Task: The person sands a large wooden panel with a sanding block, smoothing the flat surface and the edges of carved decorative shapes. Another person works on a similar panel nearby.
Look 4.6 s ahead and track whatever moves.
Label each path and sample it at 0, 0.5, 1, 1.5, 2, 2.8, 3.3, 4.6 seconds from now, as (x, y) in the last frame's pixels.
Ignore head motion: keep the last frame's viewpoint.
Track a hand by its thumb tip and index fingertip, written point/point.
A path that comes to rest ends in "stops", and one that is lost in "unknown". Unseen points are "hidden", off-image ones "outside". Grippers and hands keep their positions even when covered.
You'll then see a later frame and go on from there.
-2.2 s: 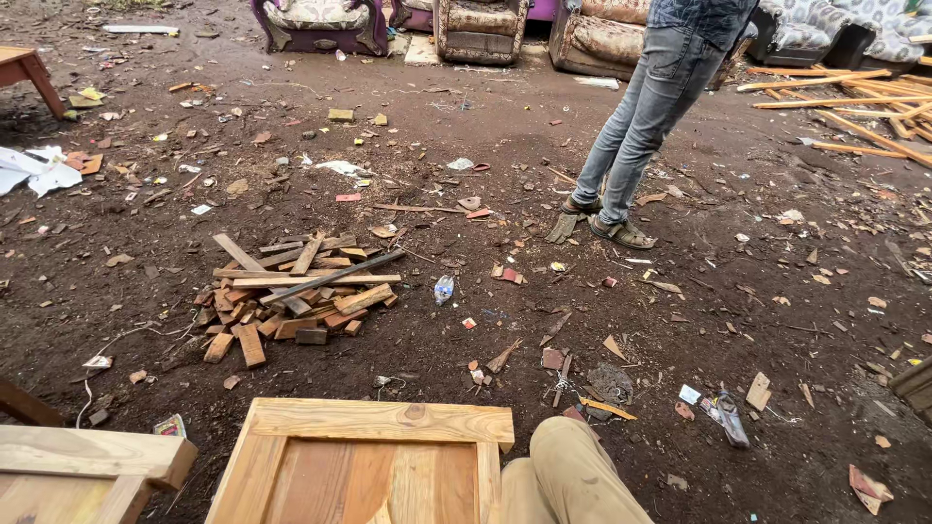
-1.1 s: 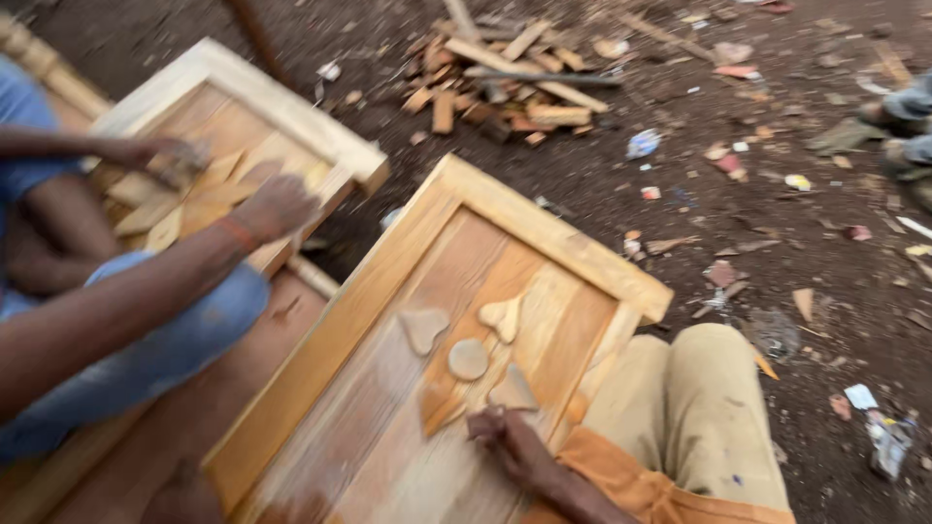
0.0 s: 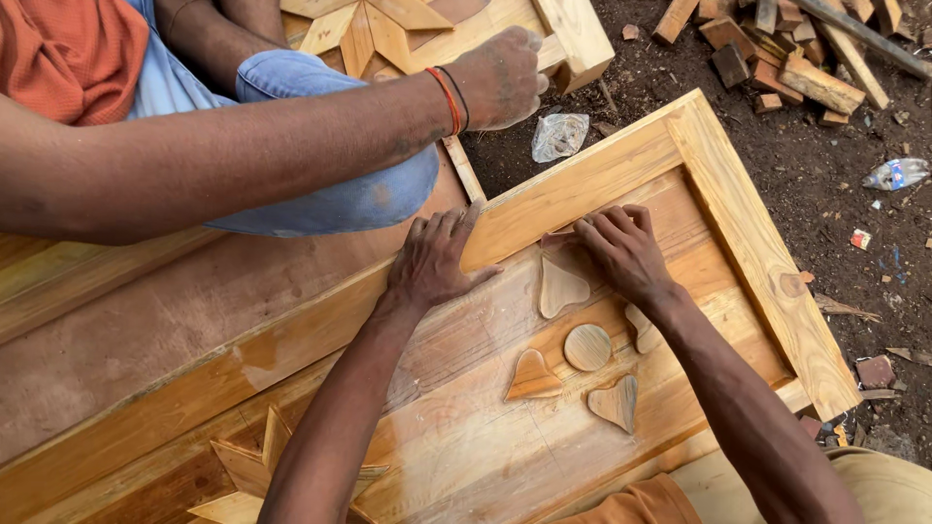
pink sandpaper piece: (561, 237) (593, 222) (610, 208) (539, 254) (558, 244) (588, 228) (573, 232) (493, 266)
left hand: (499, 273)/(474, 199) (471, 236)/(466, 208) (472, 231)/(462, 224) (468, 228)/(456, 230) (464, 231)/(454, 232) (470, 227)/(460, 227) (476, 224)/(462, 228) (479, 219)/(464, 223)
right hand: (586, 243)/(577, 221) (546, 262)/(530, 255) (548, 251)/(537, 240) (563, 245)/(550, 240) (550, 246)/(543, 236) (594, 218)/(585, 211) (571, 226)/(578, 197) (511, 265)/(486, 250)

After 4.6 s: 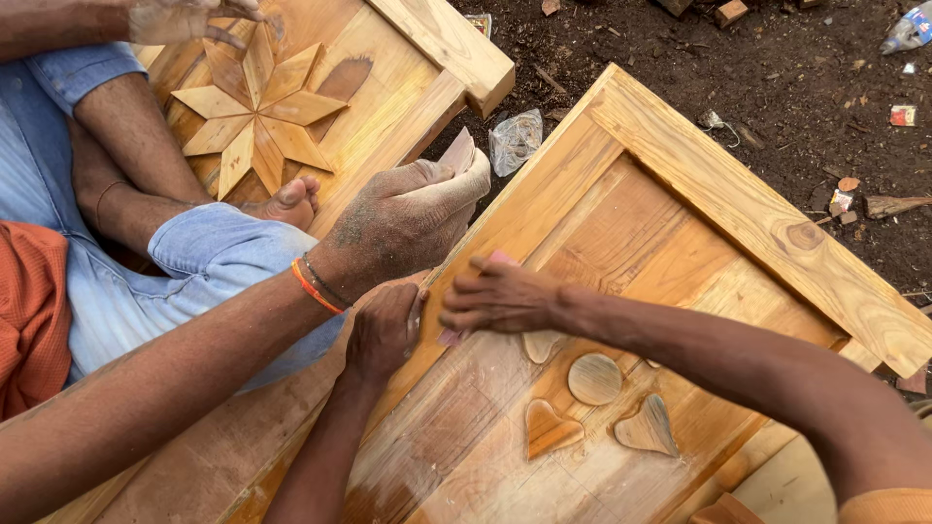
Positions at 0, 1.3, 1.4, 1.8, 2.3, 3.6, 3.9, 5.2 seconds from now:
pink sandpaper piece: (463, 323) (503, 267) (549, 214) (519, 258) (541, 214) (487, 274) (699, 99) (731, 62)
left hand: (426, 289)/(414, 298) (425, 273)/(410, 286) (425, 275)/(411, 289) (426, 278)/(413, 289) (422, 277)/(410, 292) (427, 269)/(416, 280) (421, 268)/(409, 279) unknown
right hand: (482, 314)/(450, 311) (513, 251)/(508, 236) (560, 218)/(555, 190) (526, 252)/(525, 239) (542, 226)/(542, 201) (489, 263)/(483, 245) (687, 184)/(702, 170) (706, 110)/(737, 47)

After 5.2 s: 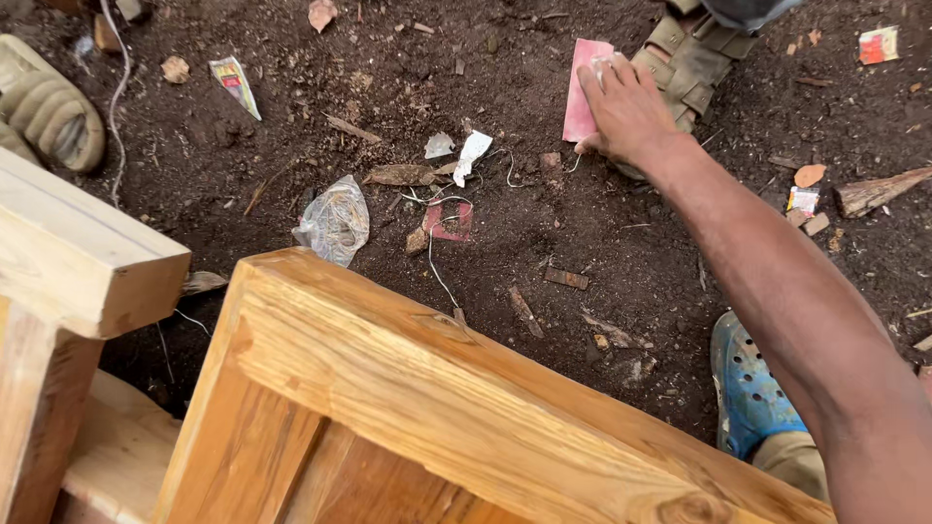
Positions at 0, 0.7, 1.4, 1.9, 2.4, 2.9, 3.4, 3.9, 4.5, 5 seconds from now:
pink sandpaper piece: (587, 92) (596, 214) outside outside outside outside outside outside outside outside
right hand: (580, 157)/(588, 71) (667, 206)/(655, 160) outside outside outside outside outside outside outside outside

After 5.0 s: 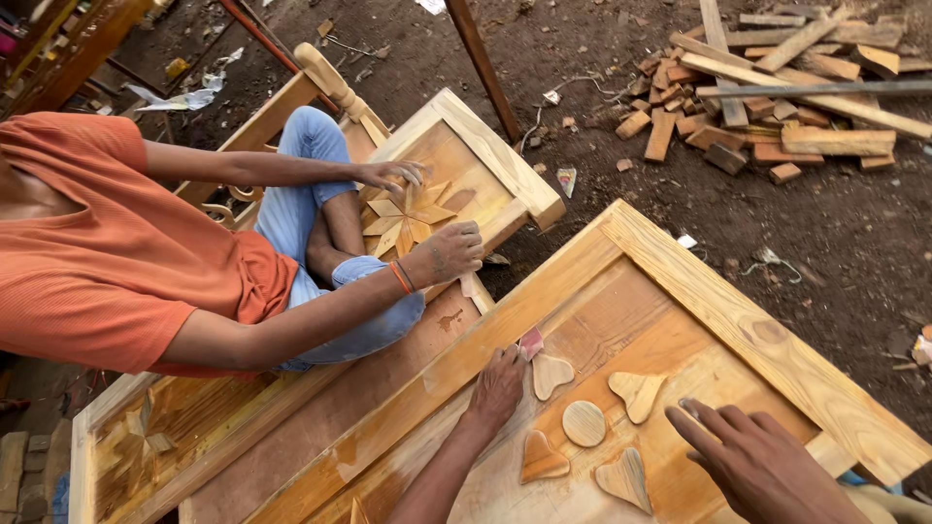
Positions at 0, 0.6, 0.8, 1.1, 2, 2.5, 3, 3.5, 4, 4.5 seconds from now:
pink sandpaper piece: (529, 344) (535, 335) (532, 336) (529, 327) (503, 329) (506, 329) (514, 316) (509, 321) (521, 310) (508, 327)
left hand: (511, 377)/(522, 355) (527, 366)/(526, 346) (525, 358)/(516, 349) (515, 344)/(511, 336) (505, 333)/(491, 322) (497, 342)/(490, 338) (508, 322)/(495, 335) (505, 321)/(489, 327) (513, 321)/(498, 333) (497, 336)/(483, 345)
right hand: (700, 463)/(676, 405) (710, 477)/(685, 422) (708, 470)/(683, 415) (708, 464)/(678, 408) (745, 472)/(679, 402) (732, 438)/(681, 371) (706, 450)/(654, 374) (713, 465)/(648, 390) (706, 469)/(643, 397) (741, 472)/(682, 395)

